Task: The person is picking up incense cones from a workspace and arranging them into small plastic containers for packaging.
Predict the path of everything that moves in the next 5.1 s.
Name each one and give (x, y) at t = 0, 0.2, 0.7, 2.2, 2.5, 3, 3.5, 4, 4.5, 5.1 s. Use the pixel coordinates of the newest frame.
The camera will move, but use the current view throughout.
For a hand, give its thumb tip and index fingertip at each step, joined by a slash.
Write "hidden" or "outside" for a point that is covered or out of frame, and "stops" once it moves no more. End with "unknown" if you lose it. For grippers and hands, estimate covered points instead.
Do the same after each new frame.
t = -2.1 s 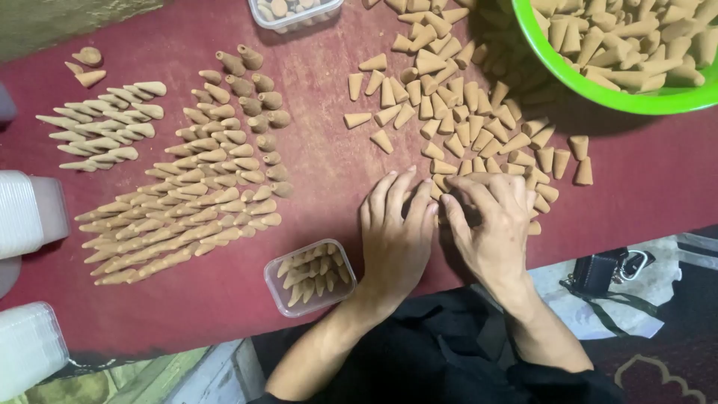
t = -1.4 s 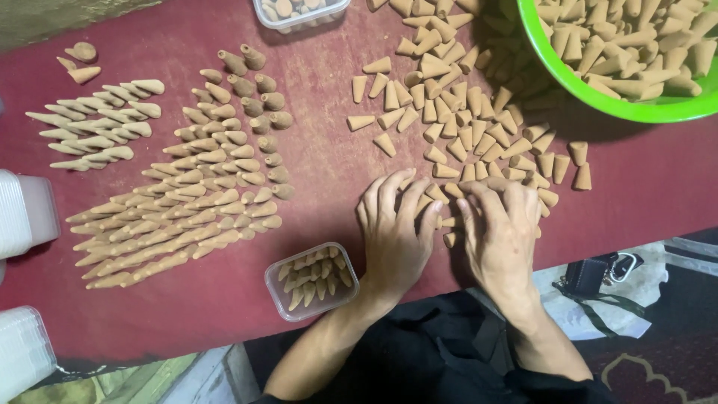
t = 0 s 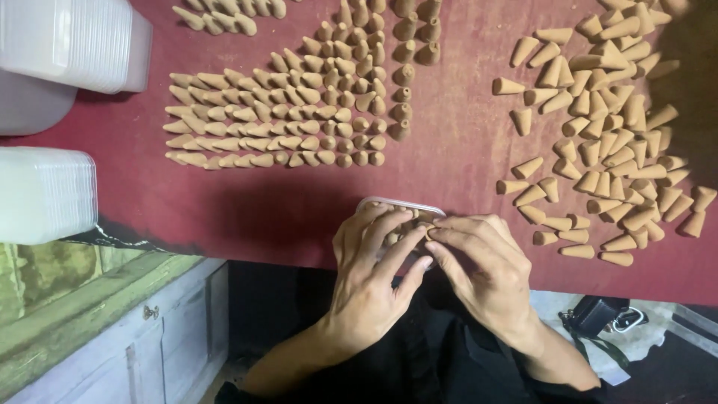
tan incense cone: hidden hidden hidden hidden hidden hidden hidden (595, 180) (537, 236) (469, 257)
left hand: (428, 254)/(424, 230) (418, 256)/(417, 229) (412, 246)/(410, 223) (549, 283)/(546, 257) (598, 254)/(601, 225) (580, 206)/(598, 179) (567, 210)/(592, 185) (581, 203)/(606, 185) (543, 266)/(551, 247) (440, 274)/(431, 251)
right hand: (429, 246)/(434, 234) (417, 242)/(423, 229) (413, 238)/(417, 221) (549, 224)/(569, 218) (601, 209)/(616, 205) (588, 190)/(600, 184) (582, 193)/(593, 188) (592, 196)/(605, 181) (536, 255)/(549, 242) (462, 265)/(476, 248)

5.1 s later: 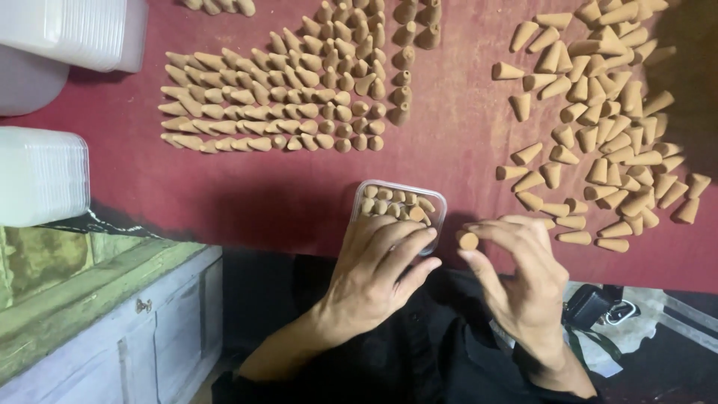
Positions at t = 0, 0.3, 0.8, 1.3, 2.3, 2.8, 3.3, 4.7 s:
tan incense cone: (468, 240) (489, 230) (438, 235) (412, 232) hidden hidden hidden hidden
tan incense cone: (571, 222) (571, 222) (571, 222) (571, 222) (571, 222) (571, 222) (576, 217) (409, 212)
left hand: (439, 257)/(430, 232) (435, 279)/(426, 230) (420, 264)/(404, 235) (412, 257)/(400, 234) (488, 286)/(474, 262) (594, 227)/(595, 204) (579, 218)/(590, 208) (409, 232)/(406, 207)
right hand: (461, 248)/(475, 231) (486, 239)/(498, 220) (432, 247)/(445, 227) (409, 250)/(420, 227) (529, 231)/(552, 220) (596, 229)/(618, 215) (567, 228)/(586, 218) (406, 220)/(414, 217)

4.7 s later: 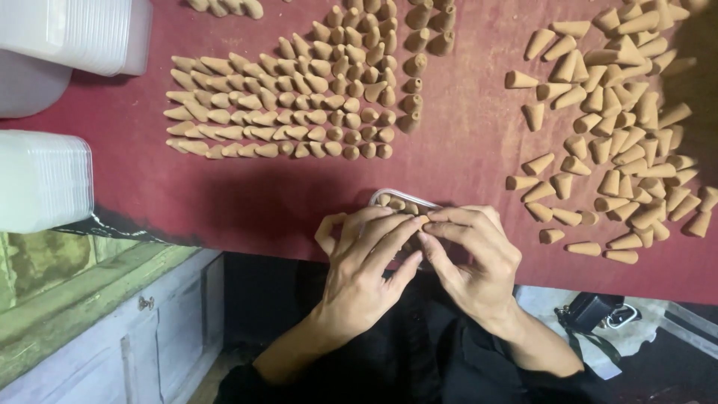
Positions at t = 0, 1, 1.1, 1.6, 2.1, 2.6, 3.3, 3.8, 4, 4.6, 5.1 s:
tan incense cone: hidden hidden hidden hidden hidden (633, 212) (650, 240) (503, 251) (442, 254) (411, 241) (417, 239)
left hand: (423, 245)/(420, 221) (427, 250)/(419, 229) (429, 249)/(422, 229) (511, 274)/(511, 262) (631, 247)/(631, 223) (616, 227)/(631, 211) (637, 266)/(645, 248) (502, 270)/(499, 261) (443, 267)/(436, 261) (404, 242)/(401, 238) (405, 238)/(401, 235)
right hand: (421, 233)/(428, 230) (425, 237)/(430, 218) (427, 236)/(434, 220) (533, 232)/(549, 225) (643, 232)/(662, 228) (622, 221)/(641, 219) (636, 254)/(653, 247) (501, 266)/(515, 257) (444, 269)/(455, 255) (409, 252)/(421, 232) (405, 263)/(411, 240)

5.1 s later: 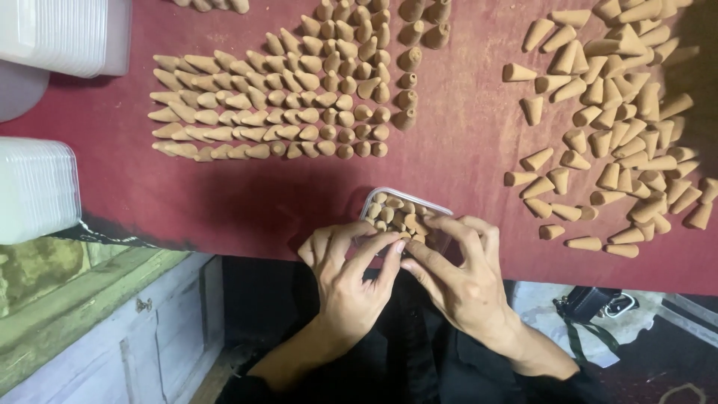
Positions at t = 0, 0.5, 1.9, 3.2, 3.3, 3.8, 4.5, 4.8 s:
tan incense cone: hidden hidden (649, 241) (403, 227) (400, 223) (400, 219) (393, 215) (415, 222)
left hand: (401, 238)/(397, 236) (453, 282)/(438, 261) (627, 252)/(636, 231) (396, 249)/(391, 222) (392, 248)/(388, 220) (397, 247)/(389, 215) (397, 245)/(395, 218) (407, 248)/(403, 226)
right hand: (402, 263)/(407, 239) (478, 250)/(492, 234) (630, 244)/(656, 240) (404, 236)/(411, 218) (402, 235)/(408, 215) (402, 229)/(409, 209) (396, 232)/(405, 216) (427, 232)/(442, 215)

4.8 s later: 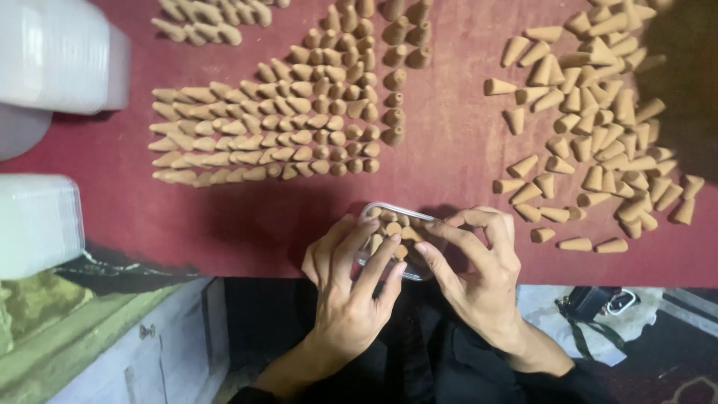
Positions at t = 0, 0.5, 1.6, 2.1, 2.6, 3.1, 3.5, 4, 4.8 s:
tan incense cone: (611, 246) (611, 246) (620, 254) (532, 248) (408, 252) (388, 250) (388, 251) (395, 250) (386, 246)
left hand: (403, 259)/(398, 238) (569, 280)/(563, 265) (579, 279)/(614, 247) (527, 296)/(525, 250) (409, 282)/(399, 246) (391, 272)/(379, 245) (392, 274)/(378, 245) (387, 272)/(369, 241) (385, 264)/(374, 238)
right hand: (421, 243)/(434, 225) (561, 253)/(581, 246) (615, 258)/(633, 254) (525, 253)/(543, 252) (407, 266)/(419, 258) (386, 261)/(394, 258) (382, 265)/(390, 256) (382, 273)/(372, 248) (384, 275)/(389, 248)

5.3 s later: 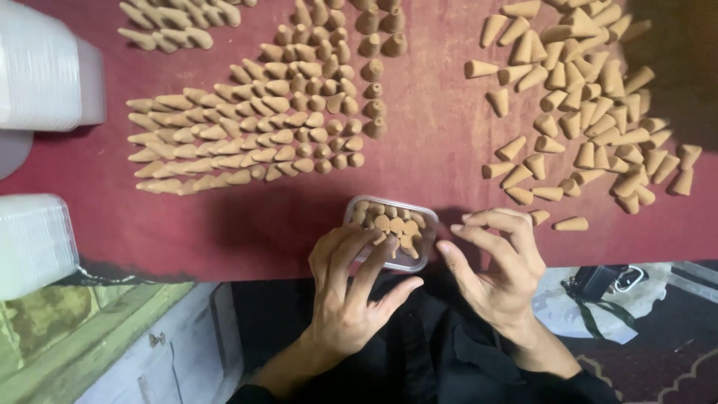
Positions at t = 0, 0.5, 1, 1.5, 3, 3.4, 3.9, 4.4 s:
tan incense cone: hidden hidden hidden hidden hidden (657, 157) (706, 174) (508, 209)
left hand: (425, 278)/(391, 244) (565, 280)/(562, 245) (577, 246)/(649, 192) (606, 231)/(663, 169) (603, 225)/(661, 153) (607, 227)/(653, 161) (650, 261)/outside (515, 286)/(504, 217)
right hand: (442, 240)/(460, 229) (578, 234)/(594, 232) (638, 196)/(663, 193) (684, 200)/(690, 188) (651, 171)/(668, 153) (659, 166)/(669, 153) (710, 180)/outside (500, 214)/(514, 204)

